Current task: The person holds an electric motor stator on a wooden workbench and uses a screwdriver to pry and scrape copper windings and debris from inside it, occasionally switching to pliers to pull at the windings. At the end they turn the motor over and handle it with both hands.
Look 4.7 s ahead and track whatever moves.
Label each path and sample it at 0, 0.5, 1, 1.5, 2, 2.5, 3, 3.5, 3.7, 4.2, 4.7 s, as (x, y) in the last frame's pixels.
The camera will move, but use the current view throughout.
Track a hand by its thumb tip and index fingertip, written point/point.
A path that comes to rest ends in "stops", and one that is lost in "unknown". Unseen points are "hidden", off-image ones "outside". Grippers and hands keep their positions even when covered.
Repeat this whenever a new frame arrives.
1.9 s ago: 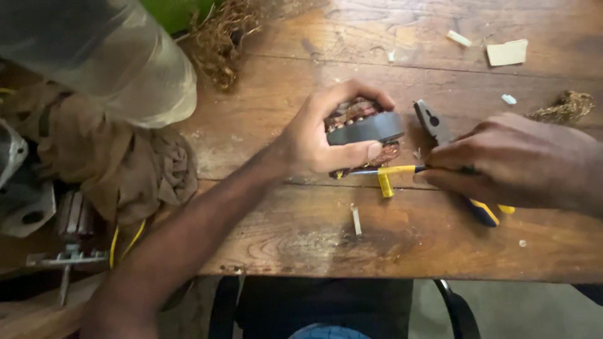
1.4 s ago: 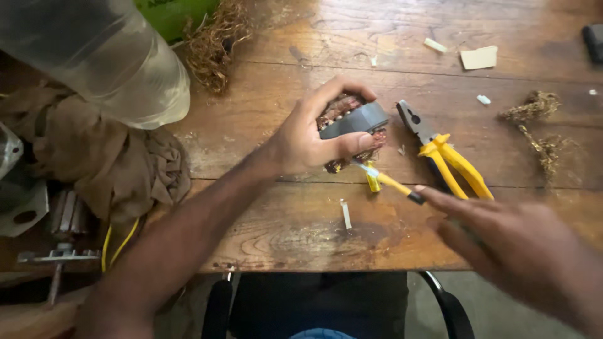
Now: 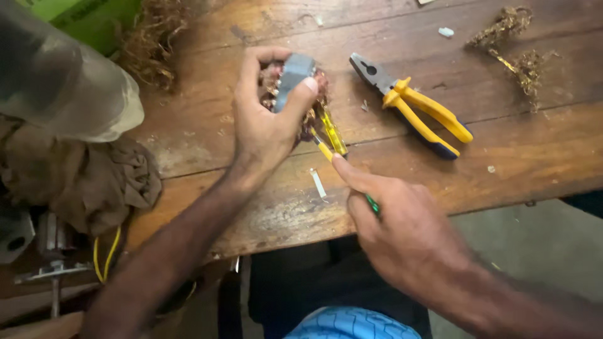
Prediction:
motor stator with copper windings: (294, 92) (289, 95) (288, 87) (289, 83) (288, 88) (287, 93) (279, 96) (288, 85) (285, 80) stops
green-handled screwdriver: (337, 163) (350, 173) (477, 66) (462, 55) (459, 60) (450, 62) stops
small yellow tester screwdriver: (329, 129) (329, 129) (329, 129) (329, 129) (329, 129) (329, 129) (331, 126) (395, 105) (369, 135) (349, 118) (357, 108)
left hand: (312, 83)/(291, 57) (302, 88)/(290, 57) (293, 97)/(288, 52) (286, 97)/(299, 89) (290, 100)/(294, 62) (289, 101)/(293, 77) (277, 106)/(288, 80) (287, 100)/(296, 86) (290, 93)/(298, 67) (287, 100)/(288, 66) (277, 93)/(293, 76)
right hand: (355, 197)/(338, 160) (360, 198)/(353, 159) (463, 95)/(485, 71) (465, 78)/(483, 57) (468, 87)/(479, 65) (493, 80)/(506, 57) (338, 140)/(337, 102) (415, 105)/(397, 96) (366, 129)/(365, 108) (317, 118)/(328, 111) (324, 124)/(330, 114)

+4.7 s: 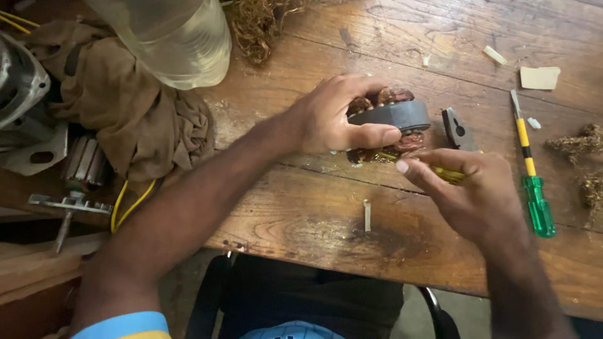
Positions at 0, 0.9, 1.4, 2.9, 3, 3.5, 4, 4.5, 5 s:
small yellow tester screwdriver: (429, 169) (409, 162) (389, 162) hidden hidden hidden hidden hidden hidden
left hand: (389, 138)/(389, 116) (387, 140)/(382, 110) (389, 140)/(389, 115) (385, 141)/(373, 118) (385, 141)/(376, 117) (381, 139)/(373, 111) (382, 139)/(373, 113) (380, 140)/(372, 114) (381, 140)/(371, 109)
right hand: (400, 175)/(406, 166) (401, 167)/(400, 160) (405, 166)/(397, 186) (373, 162)/(380, 158) (378, 165)/(382, 155) (378, 173)/(380, 171) (373, 167)/(384, 167) (378, 166)/(383, 158) (374, 164)/(379, 163)

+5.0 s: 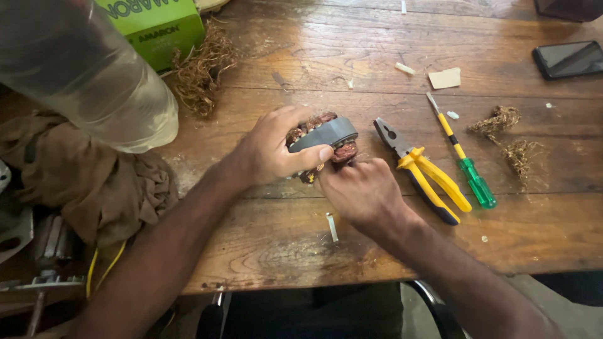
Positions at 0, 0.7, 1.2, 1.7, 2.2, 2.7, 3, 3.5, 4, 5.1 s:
small yellow tester screwdriver: hidden (436, 151) (433, 130) stops
yellow-handled pliers: (415, 162) (415, 162) (418, 165) (380, 218) (367, 203) (367, 196) (369, 202) (367, 200) (366, 201) (346, 193)
left hand: (324, 155)/(313, 132) (324, 157)/(319, 139) (327, 157)/(319, 132) (328, 162)/(314, 147) (325, 161)/(313, 147) (324, 161)/(308, 149) (325, 160)/(313, 145) (326, 160)/(315, 144) (325, 157)/(318, 137) (325, 160)/(325, 133)
right hand: (330, 178)/(334, 176) (409, 170)/(424, 148) (426, 199)/(451, 193) (396, 257)/(399, 231) (384, 241)/(385, 212) (369, 243)/(382, 226) (385, 238)/(392, 209) (381, 232)/(387, 214) (375, 232)/(367, 237) (370, 206)/(350, 219)

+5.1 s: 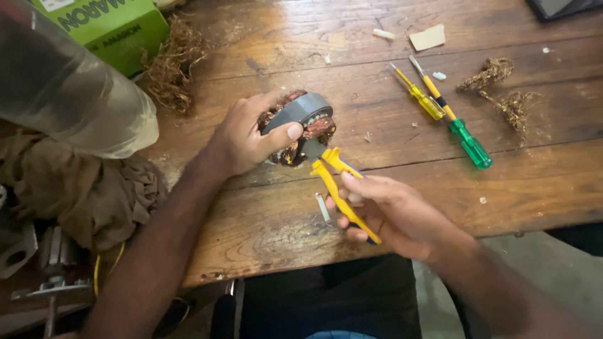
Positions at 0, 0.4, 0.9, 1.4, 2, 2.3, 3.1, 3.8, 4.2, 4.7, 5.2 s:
green-handled screwdriver: (447, 109) (447, 109) (447, 109) (447, 109) (447, 109) (447, 109) (447, 109) (448, 104) (434, 189) (358, 169) (360, 173)
yellow-handled pliers: (330, 166) (327, 164) (353, 180) (424, 150) stops
left hand: (297, 134)/(298, 108) (305, 146)/(295, 100) (302, 134)/(297, 110) (306, 131)/(311, 120) (302, 129)/(297, 113) (301, 129)/(297, 119) (299, 134)/(280, 132) (298, 131)/(297, 122) (298, 128)/(289, 118) (298, 131)/(289, 124) (299, 133)/(289, 125)
right hand: (351, 175)/(334, 190) (338, 182)/(326, 197) (370, 214)/(351, 209) (415, 184)/(430, 155) (309, 160)/(309, 147) (305, 158)/(318, 157) (323, 167)/(323, 158) (449, 120)/(462, 100) (445, 192)/(440, 169) (371, 186)/(371, 164) (383, 171)/(365, 174)

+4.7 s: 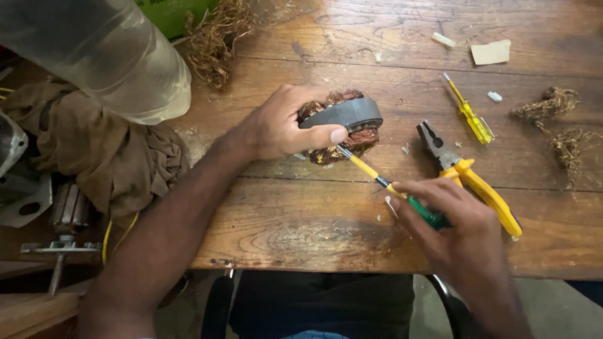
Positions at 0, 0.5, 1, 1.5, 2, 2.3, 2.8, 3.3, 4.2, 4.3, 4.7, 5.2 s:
green-handled screwdriver: (387, 186) (387, 189) (394, 213) (366, 228) (374, 223) (386, 205) (371, 212) stops
left hand: (338, 137)/(324, 125) (338, 140)/(325, 126) (338, 137)/(324, 130) (344, 141)/(345, 125) (344, 142)/(333, 136) (342, 145)/(331, 134) (345, 128)/(338, 118) (346, 125)/(339, 121) (339, 133)/(352, 114) (339, 131)/(351, 115) (338, 131)/(332, 121) (337, 133)/(321, 133)
right hand: (401, 209)/(406, 185) (416, 195)/(394, 192) (395, 239)/(391, 206) (361, 261)/(358, 229) (378, 250)/(383, 210) (407, 253)/(402, 209) (372, 237)/(377, 200) (365, 237)/(355, 224) (374, 237)/(380, 201) (373, 237)/(379, 202) (374, 235)/(381, 198) (372, 236)/(376, 200)

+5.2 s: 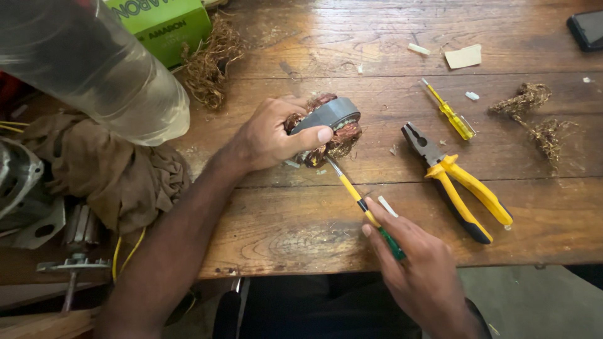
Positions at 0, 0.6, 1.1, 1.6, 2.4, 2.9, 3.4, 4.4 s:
green-handled screwdriver: (366, 209) (368, 203) (362, 203) (373, 205) (457, 131) (452, 131) stops
yellow-handled pliers: (446, 170) (446, 170) (446, 170) (446, 170) (446, 170) (447, 187) (368, 194) (364, 186)
left hand: (326, 137)/(313, 139) (326, 135)/(316, 143) (325, 132)/(311, 149) (324, 135)/(315, 142) (325, 136)/(322, 136) (328, 135)/(321, 118) (326, 137)/(312, 115) (327, 139)/(311, 113)
right hand: (367, 231)/(368, 196) (375, 232)/(371, 190) (364, 226)/(362, 190) (386, 229)/(387, 198) (471, 165)/(485, 155) (435, 209)/(457, 201) (376, 230)/(385, 206) (375, 223)/(385, 203)

